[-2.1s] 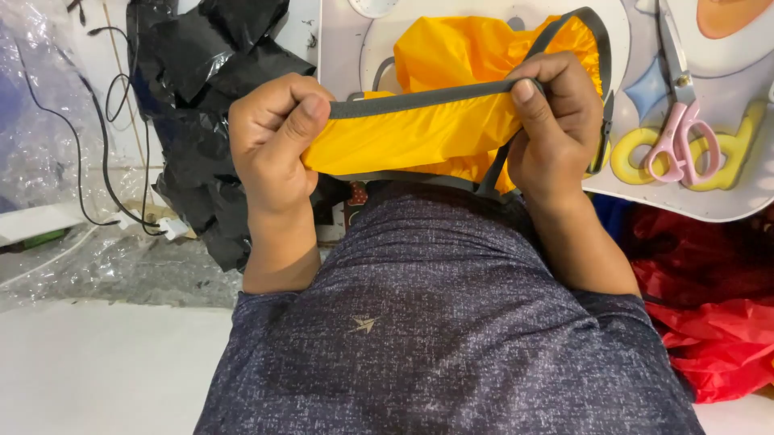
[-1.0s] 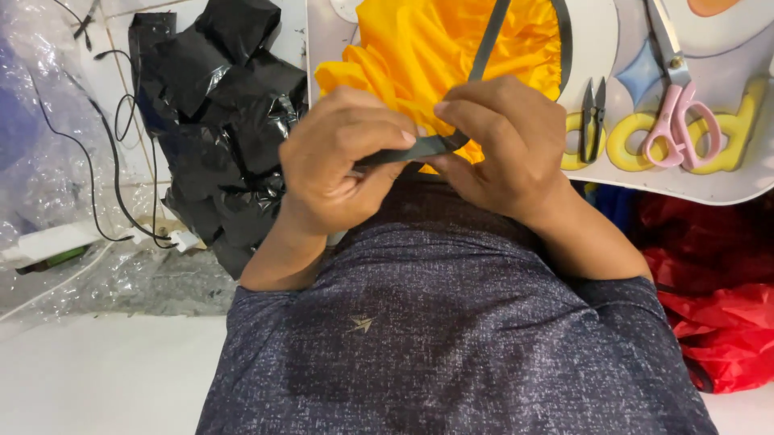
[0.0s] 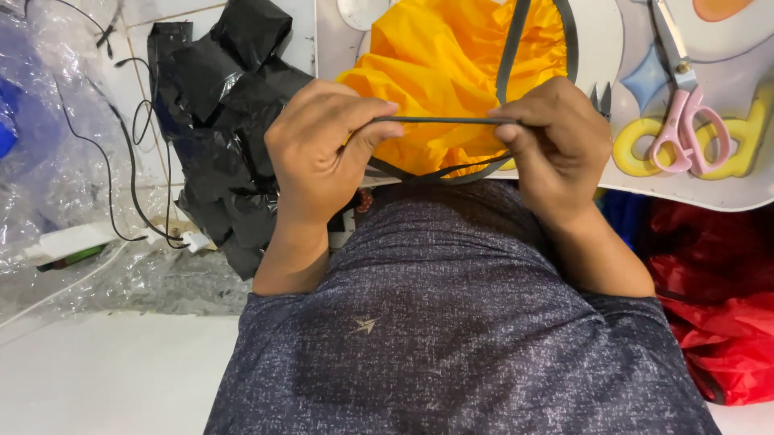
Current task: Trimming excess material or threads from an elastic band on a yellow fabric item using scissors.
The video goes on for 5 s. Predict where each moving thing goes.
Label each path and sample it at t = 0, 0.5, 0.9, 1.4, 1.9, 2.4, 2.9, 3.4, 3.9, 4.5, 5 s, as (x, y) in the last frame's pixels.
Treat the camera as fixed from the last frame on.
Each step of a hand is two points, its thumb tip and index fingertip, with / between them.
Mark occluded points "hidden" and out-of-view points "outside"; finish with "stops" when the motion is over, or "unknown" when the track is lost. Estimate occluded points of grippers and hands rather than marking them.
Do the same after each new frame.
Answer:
left hand: (407, 124)/(393, 110) (350, 107)/(357, 118) (387, 133)/(398, 126) (422, 135)/(410, 98) (376, 118)/(368, 123) (379, 140)/(368, 125) (402, 124)/(390, 149) (374, 133)/(365, 154) (356, 111)/(339, 144) (410, 126)/(398, 146) (339, 111)/(334, 137)
right hand: (493, 126)/(496, 117) (549, 93)/(547, 100) (516, 103)/(514, 107) (449, 122)/(462, 112) (510, 98)/(518, 92) (515, 95)/(522, 97) (503, 109)/(510, 129) (549, 114)/(549, 150) (562, 114)/(560, 147) (477, 129)/(486, 153) (578, 109)/(575, 140)

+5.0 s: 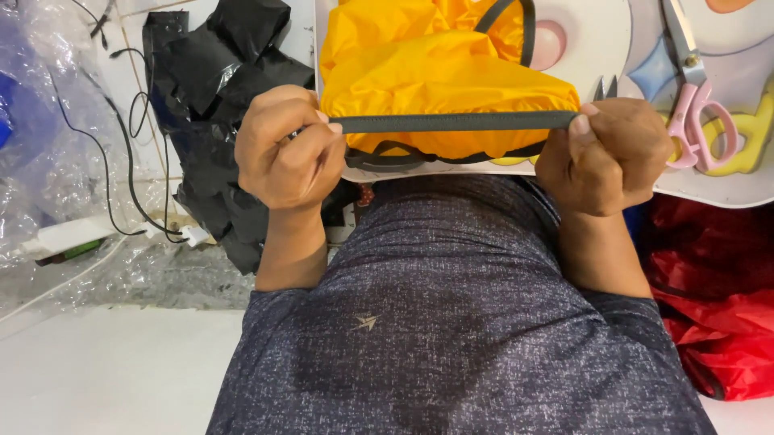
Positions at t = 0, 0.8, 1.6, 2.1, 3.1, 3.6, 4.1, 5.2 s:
yellow fabric cover with gray elastic band: (441, 79) (436, 82) (421, 72) (436, 68) (434, 75) (436, 79) stops
left hand: (337, 108)/(331, 135) (363, 96)/(368, 107) (423, 137)/(435, 119) (422, 126)/(415, 118) (409, 128)/(405, 130) (399, 122)/(407, 123) (392, 115)/(390, 134) (387, 127)/(384, 155)
right hand: (581, 104)/(578, 137) (560, 86)/(554, 92) (446, 139)/(472, 108) (507, 96)/(506, 83) (496, 100)/(506, 94) (490, 92)/(498, 91) (510, 100)/(508, 123) (526, 114)/(519, 126)

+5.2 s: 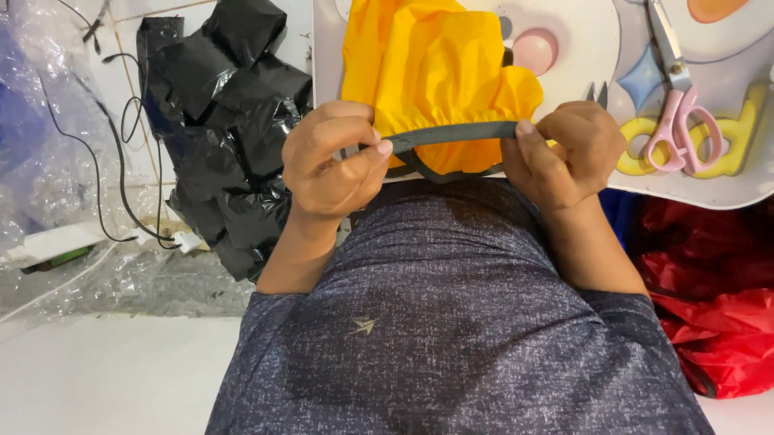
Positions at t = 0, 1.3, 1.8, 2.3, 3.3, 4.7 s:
left hand: (391, 126)/(387, 154) (357, 129)/(348, 155) (386, 129)/(377, 148) (407, 130)/(371, 159) (433, 152)/(429, 135) (427, 125)/(426, 114)
right hand: (525, 115)/(519, 127) (581, 101)/(580, 123) (550, 94)/(560, 116) (448, 135)/(481, 127) (444, 140)/(453, 151) (667, 139)/(689, 122)

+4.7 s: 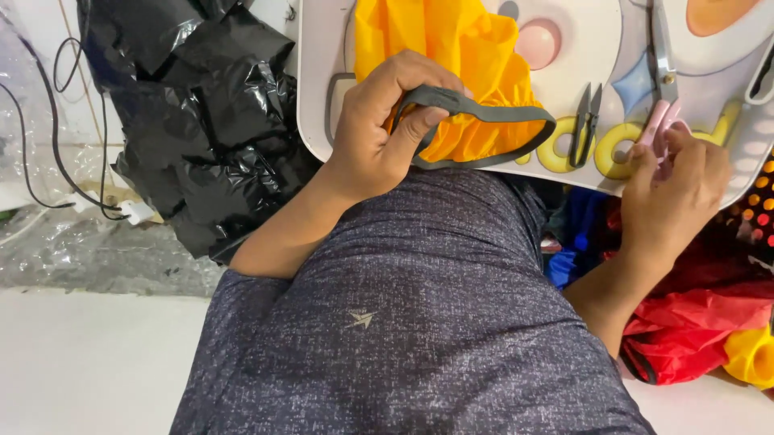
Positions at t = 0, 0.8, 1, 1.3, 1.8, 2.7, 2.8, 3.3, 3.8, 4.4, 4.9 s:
yellow fabric cover with gray elastic band: (457, 75) (448, 69) (441, 67) (429, 60) (418, 59) stops
pink-handled scissors: (668, 85) (673, 141) (600, 144) (574, 133) (516, 144) (525, 142) (534, 141) (508, 139) (530, 147) (525, 140) (533, 144)
left hand: (450, 110)/(450, 97) (440, 100)/(437, 90) (435, 108)/(433, 92) (435, 105)/(431, 95) (429, 104)/(433, 89) (428, 108)/(431, 87) (425, 107)/(430, 89) (433, 111)/(437, 85) (443, 111)/(436, 96) (432, 114)/(435, 101) (434, 113)/(437, 101)
right hand: (644, 151)/(668, 138) (618, 217)/(622, 169) (536, 216)/(559, 186) (512, 210)/(550, 173) (489, 208)/(532, 177) (488, 195)/(527, 173) (491, 203)/(534, 168) (491, 177)/(523, 173) (505, 194)/(547, 173) (519, 167)/(547, 169) (535, 179)/(554, 174)

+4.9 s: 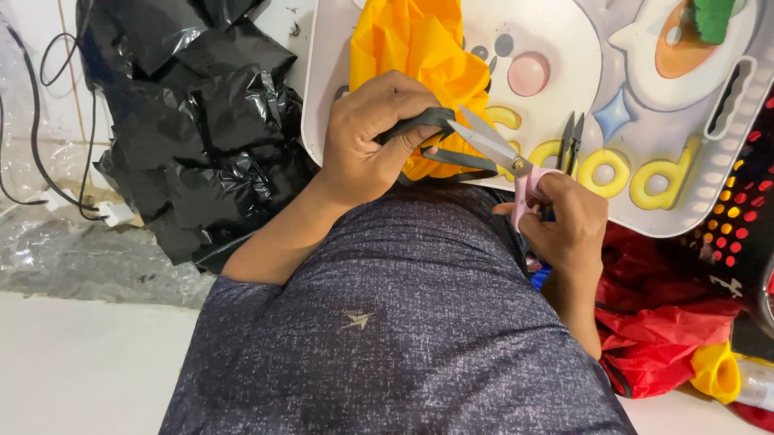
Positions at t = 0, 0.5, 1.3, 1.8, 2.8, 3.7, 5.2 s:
pink-handled scissors: (519, 164) (511, 165) (532, 166) (509, 168) (498, 169) (508, 165) (502, 170)
right hand: (519, 197)/(538, 192) (503, 198)/(532, 189) (496, 210)/(542, 192) (488, 208)/(527, 193) (483, 213)/(515, 197) (516, 190)/(530, 192) (488, 210)/(520, 196)

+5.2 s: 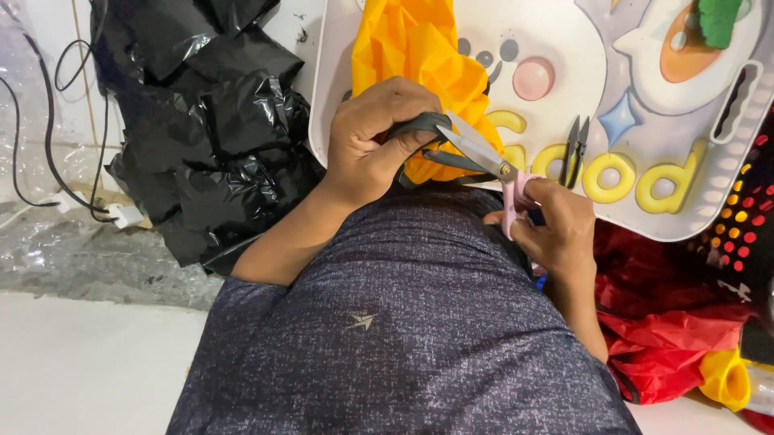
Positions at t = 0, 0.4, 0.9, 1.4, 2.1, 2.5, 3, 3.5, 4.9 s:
yellow fabric cover with gray elastic band: (431, 75) (441, 82) (461, 89) (460, 80) (452, 85) (452, 86) (451, 86) (454, 85) (432, 80)
pink-handled scissors: (505, 170) (513, 165) (561, 169) (513, 169) (522, 168) (508, 173) (509, 172) (537, 171) (611, 147)
left hand: (439, 134)/(441, 120) (443, 129)/(445, 113) (439, 132)/(447, 115) (445, 135)/(442, 110) (432, 120)/(427, 126) (439, 124)/(434, 122) (440, 125)/(434, 116) (445, 127)/(438, 121) (434, 121)/(431, 97)
right hand: (492, 211)/(524, 196) (515, 196)/(534, 191) (522, 213)/(572, 192) (504, 200)/(538, 193) (526, 188)/(546, 196) (512, 197)/(534, 197) (514, 219)/(539, 201) (514, 214)/(554, 204) (552, 187)/(592, 178)

